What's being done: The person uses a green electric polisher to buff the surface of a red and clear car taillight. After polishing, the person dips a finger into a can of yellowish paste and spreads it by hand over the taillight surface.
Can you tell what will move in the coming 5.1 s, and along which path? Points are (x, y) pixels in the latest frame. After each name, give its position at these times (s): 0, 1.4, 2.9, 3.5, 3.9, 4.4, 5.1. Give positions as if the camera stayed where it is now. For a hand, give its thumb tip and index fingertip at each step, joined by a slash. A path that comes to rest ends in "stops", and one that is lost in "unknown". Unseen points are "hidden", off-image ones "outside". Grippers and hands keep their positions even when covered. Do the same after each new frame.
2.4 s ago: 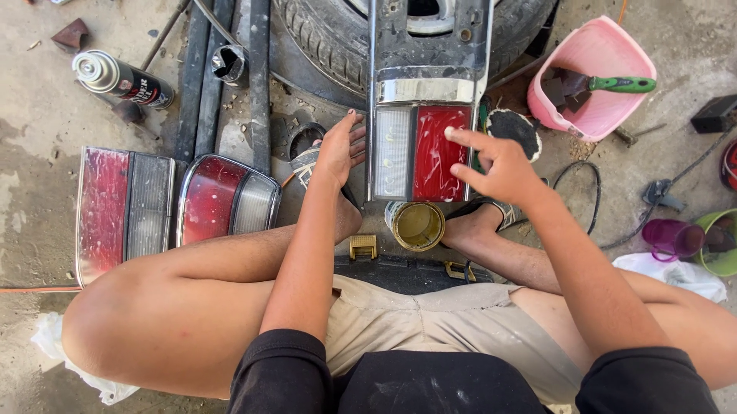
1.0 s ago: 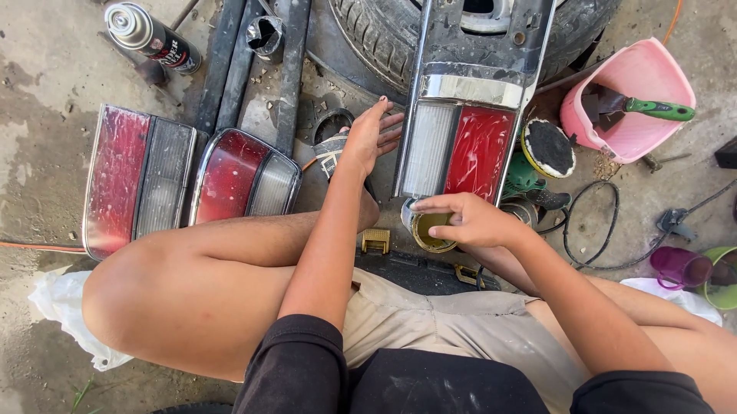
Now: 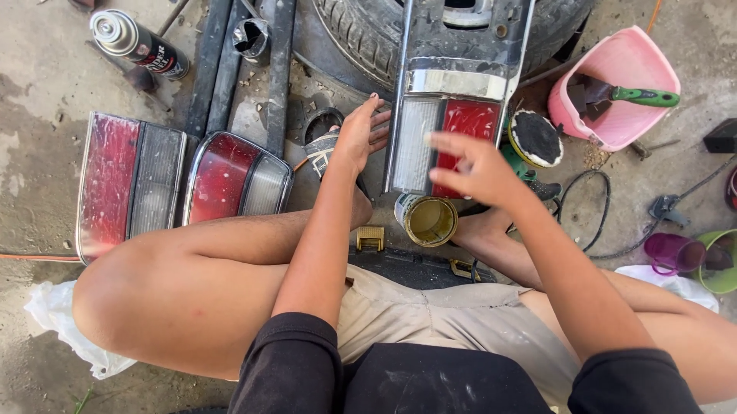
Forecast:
right hand: (430, 177)/(423, 135) (429, 142)/(429, 99) (411, 225)/(394, 191) (425, 230)/(414, 199) (417, 217)/(399, 185) (427, 259)/(420, 228) (430, 263)/(434, 223)

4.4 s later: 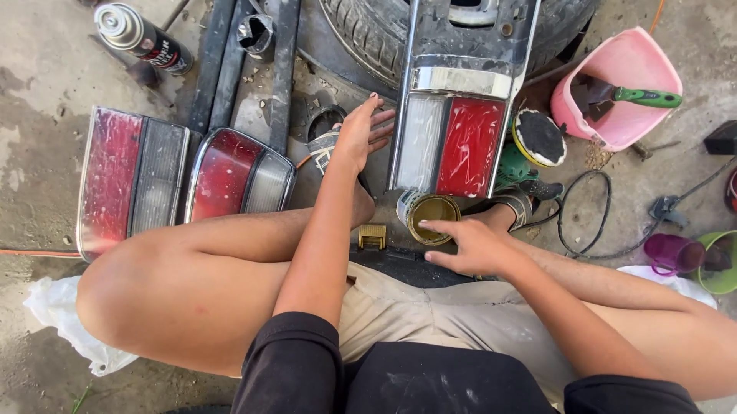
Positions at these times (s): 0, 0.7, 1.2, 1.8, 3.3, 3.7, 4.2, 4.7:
green electric polisher: (525, 164) (525, 164) (525, 164) (525, 164) (525, 164) (525, 164) (508, 160) (578, 162)
left hand: (374, 93)/(382, 101) (382, 96)/(392, 102) (382, 95)/(393, 103) (382, 97)/(392, 105) (382, 87)/(386, 91) (378, 66)/(379, 61) (380, 80)/(380, 71) (429, 94)/(434, 78)
right hand: (429, 258)/(422, 227) (432, 262)/(436, 222) (444, 270)/(439, 223) (429, 269)/(432, 226) (415, 262)/(415, 253) (527, 208)/(559, 161) (502, 187)/(529, 152) (567, 196)/(601, 158)

